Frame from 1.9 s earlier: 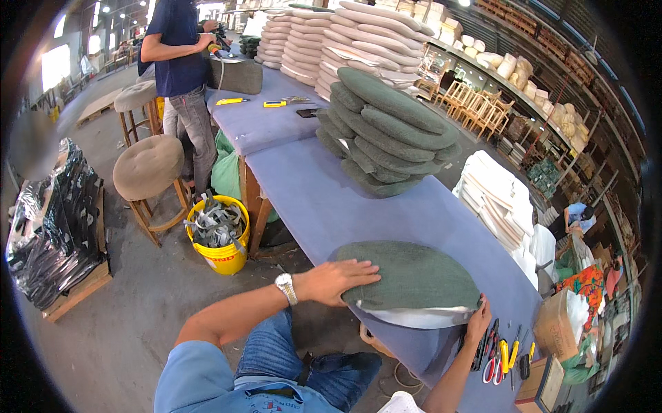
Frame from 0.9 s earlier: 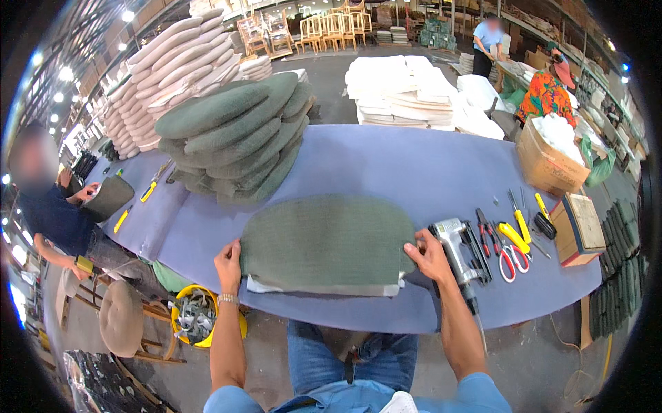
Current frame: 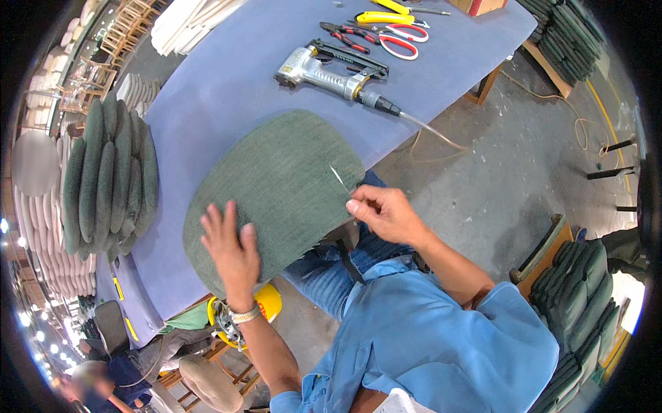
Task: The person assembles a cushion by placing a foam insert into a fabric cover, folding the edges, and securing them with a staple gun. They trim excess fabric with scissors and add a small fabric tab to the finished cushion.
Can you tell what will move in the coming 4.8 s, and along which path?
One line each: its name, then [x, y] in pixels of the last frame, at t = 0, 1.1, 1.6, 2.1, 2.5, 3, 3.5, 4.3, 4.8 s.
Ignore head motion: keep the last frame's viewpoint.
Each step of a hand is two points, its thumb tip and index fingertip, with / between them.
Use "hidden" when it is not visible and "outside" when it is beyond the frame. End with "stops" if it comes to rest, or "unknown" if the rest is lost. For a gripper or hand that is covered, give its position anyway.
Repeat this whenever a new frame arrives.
green fabric cushion with white lining: [274, 196] [276, 187] [278, 195] [254, 194] [214, 169] [221, 167] [204, 151] [260, 158] [275, 167]
left hand: [248, 229]/[229, 207] [300, 220]/[335, 183] [297, 215]/[326, 174] [252, 210]/[271, 137] [251, 137]/[258, 84] [280, 57]/[288, 61] [233, 52]/[249, 65] [271, 81]/[263, 86] [288, 79]/[269, 86]
right hand: [348, 204]/[351, 206] [346, 209]/[349, 213] [336, 203]/[342, 217] [278, 183]/[284, 198] [265, 98]/[270, 124] [273, 62]/[273, 87] [225, 53]/[237, 78] [342, 84]/[345, 74] [344, 115]/[334, 82]

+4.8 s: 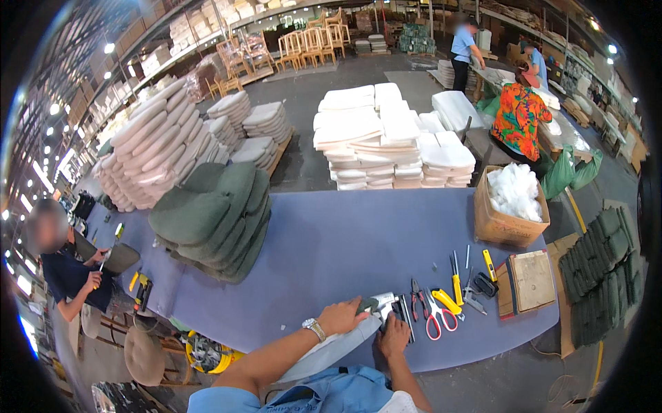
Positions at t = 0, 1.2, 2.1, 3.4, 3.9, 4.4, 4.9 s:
green fabric cushion with white lining: [329, 346] [337, 333] [317, 344] [334, 337] stops
silver pneumatic staple gun: [393, 315] [384, 336] [381, 332] [383, 335] [382, 333] [379, 336] [378, 337]
left hand: [369, 315]/[359, 298] [356, 329]/[357, 301] [359, 321]/[364, 301] [355, 332]/[349, 306] [355, 339]/[353, 309] [353, 339]/[354, 307] [350, 339]/[355, 307]
right hand: [382, 331]/[393, 312] [371, 351]/[380, 340] [371, 346]/[381, 336] [369, 348]/[382, 329] [373, 352]/[380, 329] [372, 354]/[379, 331] [369, 356]/[377, 333]

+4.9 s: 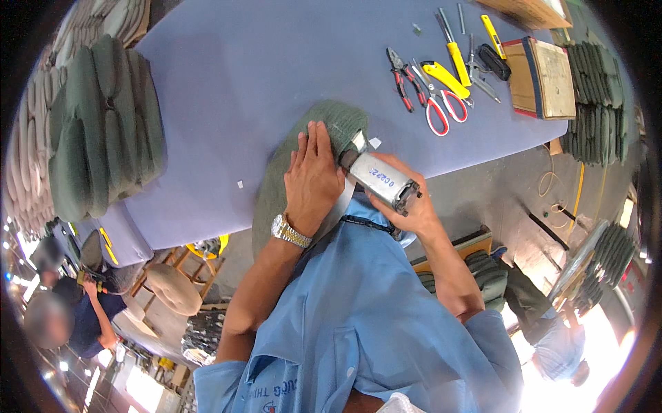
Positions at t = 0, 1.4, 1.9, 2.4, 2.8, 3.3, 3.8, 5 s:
green fabric cushion with white lining: [305, 178] [305, 182] [302, 177] [303, 177] [303, 177] [300, 175] [296, 165] [242, 172]
silver pneumatic staple gun: [380, 179] [374, 180] [373, 188] [371, 194] [370, 192] [369, 196] [364, 162] [322, 178]
left hand: [330, 168]/[318, 121] [334, 179]/[308, 135] [327, 181]/[302, 139] [329, 184]/[303, 138] [324, 184]/[306, 135] [330, 182]/[314, 136] [329, 170]/[310, 125] [238, 188]/[223, 152]
right hand: [371, 196]/[370, 157] [364, 194]/[364, 159] [365, 202]/[359, 165] [365, 210]/[358, 172] [360, 209]/[356, 171] [362, 215]/[358, 176] [352, 183]/[355, 154] [311, 190]/[324, 176]

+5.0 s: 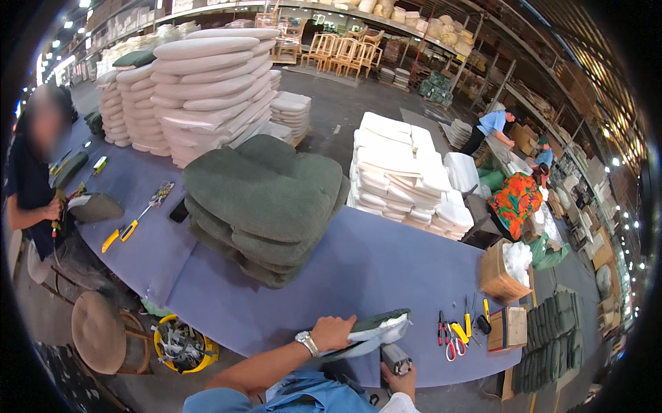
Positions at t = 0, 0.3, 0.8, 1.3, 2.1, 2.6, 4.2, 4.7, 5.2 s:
green fabric cushion with white lining: [360, 333] [354, 330] [359, 339] [343, 348] [320, 327] [335, 321] [351, 329] [351, 341] [350, 338]
silver pneumatic staple gun: [395, 360] [404, 366] [419, 376] [390, 320] [347, 353] [352, 354] [372, 359] stops
left hand: [349, 341]/[354, 316] [345, 338]/[347, 315] [352, 343]/[354, 321] [342, 336]/[345, 316] [306, 338]/[302, 315] [328, 333]/[320, 309] [337, 344]/[336, 313] [352, 312]/[352, 306] [360, 326]/[355, 307]
right hand: [385, 365]/[394, 361] [394, 403]/[404, 406] [402, 379]/[407, 380] [386, 324]/[388, 322] [353, 344]/[352, 345] [357, 336]/[356, 340] [377, 322]/[376, 309] [377, 320]/[370, 329] [367, 312]/[366, 326]

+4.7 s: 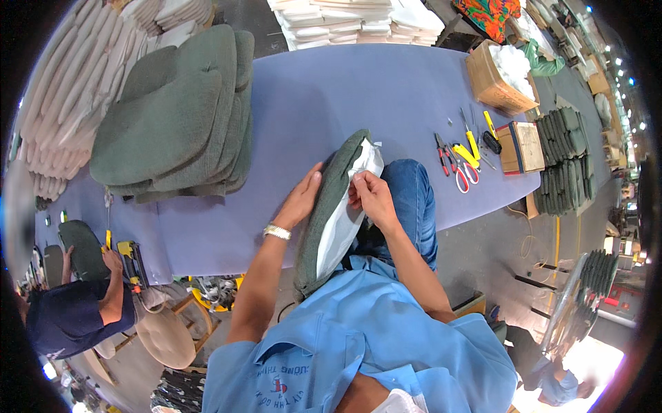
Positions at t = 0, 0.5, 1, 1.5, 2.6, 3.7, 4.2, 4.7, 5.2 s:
green fabric cushion with white lining: [337, 210] [334, 207] [339, 204] [346, 203] [339, 205] [338, 194] [329, 217] stops
silver pneumatic staple gun: [367, 240] [367, 240] [370, 233] [415, 158] [370, 187] [362, 188] [367, 191] [365, 198] [363, 206]
left hand: [321, 177]/[321, 166] [338, 190]/[324, 167] [339, 192]/[316, 171] [344, 194]/[318, 172] [343, 193]/[318, 171] [353, 208]/[327, 168] [367, 193]/[369, 162] unknown
right hand: [353, 175]/[351, 188] [339, 170]/[346, 185] [367, 194]/[375, 182] [402, 165]/[407, 158] [364, 203]/[367, 193] [356, 202]/[358, 190] [358, 206]/[361, 193] [367, 216]/[371, 202] [359, 219]/[363, 203]

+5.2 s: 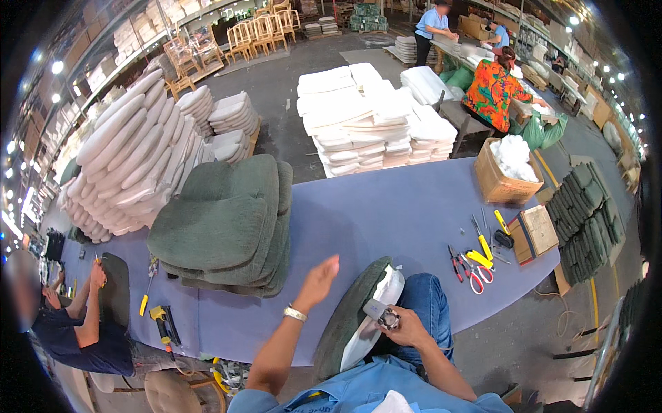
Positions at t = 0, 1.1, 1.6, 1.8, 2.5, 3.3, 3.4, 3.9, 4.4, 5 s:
green fabric cushion with white lining: [357, 315] [369, 313] [368, 315] [367, 314] [364, 313] [363, 313] [364, 314] [362, 314] [364, 312] [369, 293]
silver pneumatic staple gun: [381, 314] [397, 310] [394, 315] [395, 319] [393, 323] [390, 329] [390, 331] [388, 333] [386, 332] [379, 297]
left hand: [341, 267]/[342, 259] [368, 320]/[356, 293] [367, 325]/[349, 297] [367, 325]/[348, 298] [364, 327]/[349, 298] [362, 331]/[351, 298] [363, 332]/[352, 298] [363, 331]/[349, 298] [367, 332]/[349, 295] [363, 305]/[358, 273]
right hand: [379, 326]/[383, 312] [387, 323]/[393, 315] [385, 327]/[389, 314] [386, 329]/[391, 317] [389, 332]/[389, 318] [386, 338]/[385, 324] [386, 340]/[384, 326] [385, 347]/[383, 327] [383, 342]/[384, 324] [373, 311]/[377, 299]

